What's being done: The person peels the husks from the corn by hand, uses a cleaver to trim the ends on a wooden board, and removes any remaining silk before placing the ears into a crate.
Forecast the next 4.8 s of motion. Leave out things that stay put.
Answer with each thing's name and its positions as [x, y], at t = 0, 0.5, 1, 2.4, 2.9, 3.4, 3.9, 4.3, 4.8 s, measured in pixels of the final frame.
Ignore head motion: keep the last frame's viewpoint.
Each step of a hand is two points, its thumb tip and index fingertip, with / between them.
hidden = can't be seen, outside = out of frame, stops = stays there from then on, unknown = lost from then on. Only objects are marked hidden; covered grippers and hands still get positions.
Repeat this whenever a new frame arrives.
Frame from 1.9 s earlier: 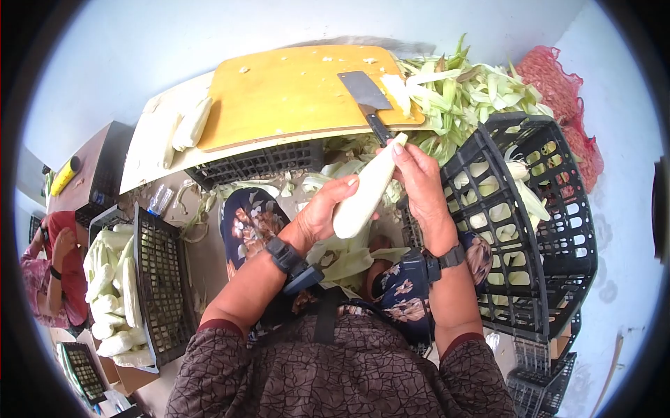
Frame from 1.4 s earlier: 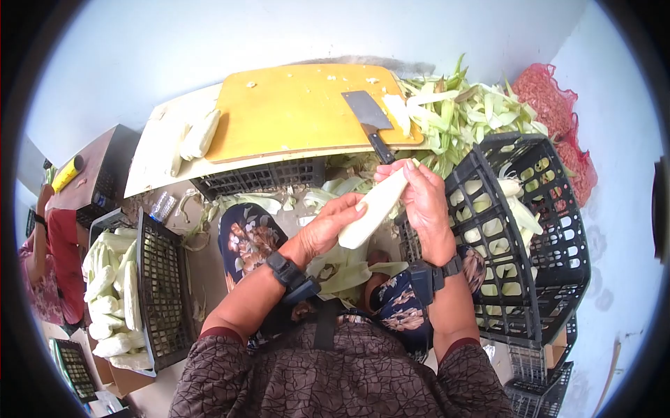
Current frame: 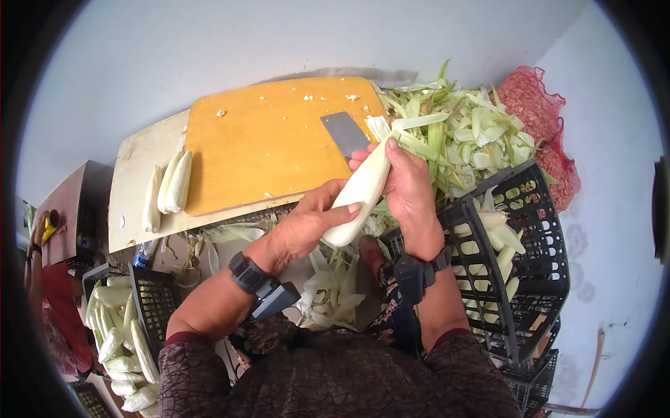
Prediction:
pale tapered ear of corn: [360, 194] [362, 202] [359, 218] [370, 229] [362, 226] [362, 220] [351, 199] [350, 204] [332, 190]
left hand: [358, 201]/[363, 189] [347, 192]/[372, 204] [343, 207]/[367, 224] [351, 210]/[378, 230] [353, 216]/[368, 223] [347, 221]/[360, 215] [329, 188]/[358, 199] [337, 196]/[358, 201] [325, 185]/[337, 188]
right hand: [394, 139]/[372, 147] [400, 156]/[378, 160] [397, 173]/[382, 177] [422, 188]/[405, 188] [418, 184]/[402, 185] [431, 178]/[414, 181] [420, 183]/[401, 194] [400, 196]/[388, 204] [391, 205]/[384, 210]

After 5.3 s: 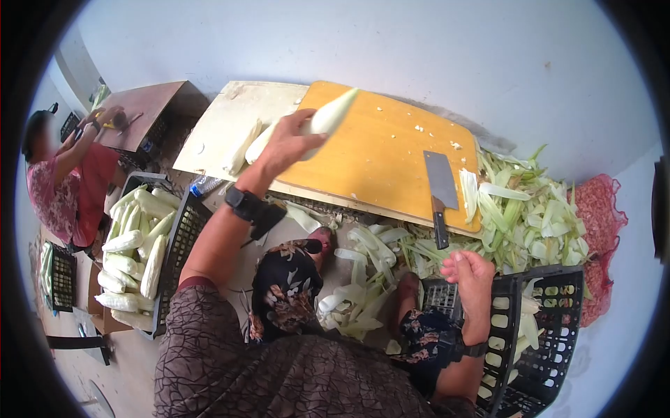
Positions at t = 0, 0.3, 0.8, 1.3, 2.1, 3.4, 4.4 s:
pale tapered ear of corn: [327, 120] [262, 115] [269, 130] [285, 140] hidden hidden hidden
ear of corn with frayed husk: [522, 305] [522, 305] [522, 305] [522, 305] [522, 305] [533, 305] [509, 201]
left hand: [324, 138]/[317, 117] [261, 135]/[248, 115] [247, 142]/[239, 124] [260, 118]/[250, 102] [552, 303]/[563, 290] [537, 299]/[539, 295] [539, 143]/[544, 138]
right hand: [458, 253]/[449, 256] [456, 255]/[450, 255] [443, 255]/[443, 258] [432, 259]/[433, 266] [399, 284]/[404, 280] [388, 282]/[392, 276] [491, 244]/[474, 237]

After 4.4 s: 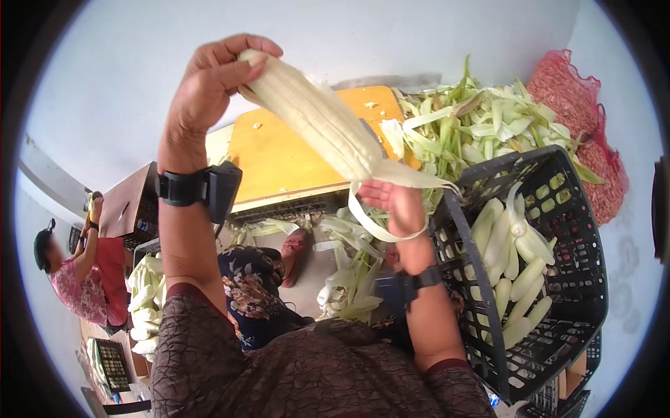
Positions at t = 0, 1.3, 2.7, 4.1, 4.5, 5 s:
ear of corn with frayed husk: [314, 117] [301, 165] [311, 170] [290, 159] [297, 162] [300, 156]
left hand: [263, 64]/[279, 53] [313, 173]/[333, 170] [300, 162]/[328, 162] [285, 154]/[310, 154] [300, 162]/[316, 157] [314, 174]/[321, 157]
right hand: [390, 167]/[372, 171] [330, 195]/[321, 206] [310, 233]/[314, 220] [322, 233]/[326, 243] [311, 255]/[322, 269] [317, 214]/[325, 206]

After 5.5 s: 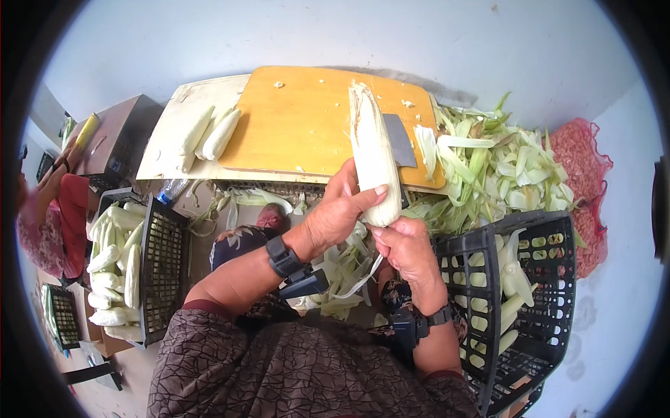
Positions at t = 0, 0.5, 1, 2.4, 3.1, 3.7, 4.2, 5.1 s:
ear of corn with frayed husk: [374, 157] [376, 158] [374, 161] [374, 176] [382, 184] [376, 199] [374, 213] [380, 190]
left hand: [384, 189]/[382, 160] [378, 182]/[385, 163] [377, 186]/[384, 168] [370, 178]/[390, 189] [378, 188]/[393, 193] [373, 173]/[388, 180] [378, 190]/[390, 189] [368, 162]/[394, 180]
right hand: [375, 226]/[370, 231] [364, 240]/[361, 231] [395, 213]/[396, 205] [387, 220]/[389, 215] [386, 220]/[403, 203] [366, 239]/[385, 218] [394, 218]/[402, 213] [362, 229]/[376, 222]

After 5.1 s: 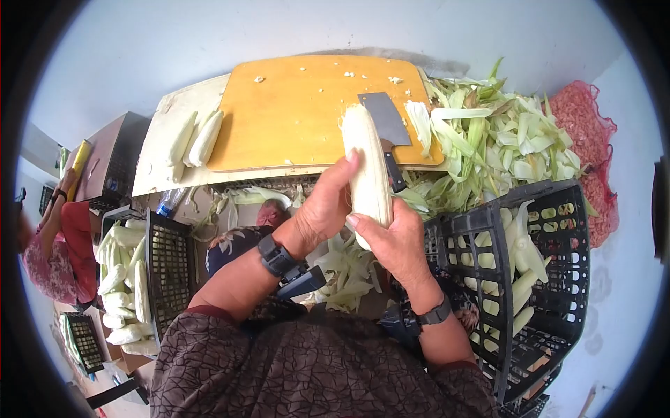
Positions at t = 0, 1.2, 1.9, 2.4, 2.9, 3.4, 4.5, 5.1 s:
ear of corn with frayed husk: [367, 176] [347, 180] [380, 168] [357, 159] [355, 161] [360, 164] [370, 168] [368, 163]
left hand: [349, 147]/[383, 163] [307, 114]/[340, 129] [366, 151]/[383, 162] [361, 150]/[374, 154] [364, 157]/[369, 155] [373, 169]/[371, 159] [378, 175]/[380, 161] [371, 162]/[380, 164]
right hand: [352, 220]/[369, 209] [346, 232]/[365, 207] [371, 208]/[391, 191] [385, 204]/[396, 190] [391, 208]/[392, 206] [392, 213]/[397, 221] [402, 209]/[402, 207] [361, 219]/[388, 188]

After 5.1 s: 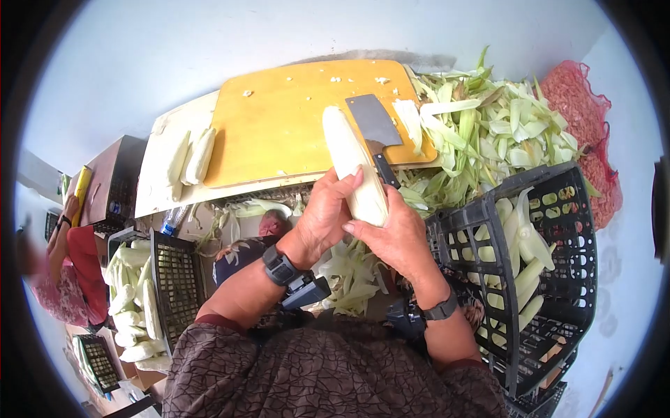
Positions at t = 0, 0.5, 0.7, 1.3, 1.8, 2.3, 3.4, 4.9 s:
ear of corn with frayed husk: [355, 167] [349, 181] [344, 194] [357, 186] [366, 181] [361, 180] [355, 192] [366, 196]
left hand: [357, 166]/[368, 167] [334, 145]/[357, 152] [311, 127]/[336, 134] [265, 124]/[295, 126] [351, 158]/[383, 170] [351, 161]/[376, 173] [348, 169]/[374, 186] [347, 168]/[383, 183]
right hand: [353, 224]/[379, 191] [347, 236]/[365, 224] [345, 242]/[353, 236] [377, 223]/[367, 222] [369, 212]/[364, 217] [357, 214]/[358, 216] [351, 223]/[366, 220] [395, 197]/[405, 196]

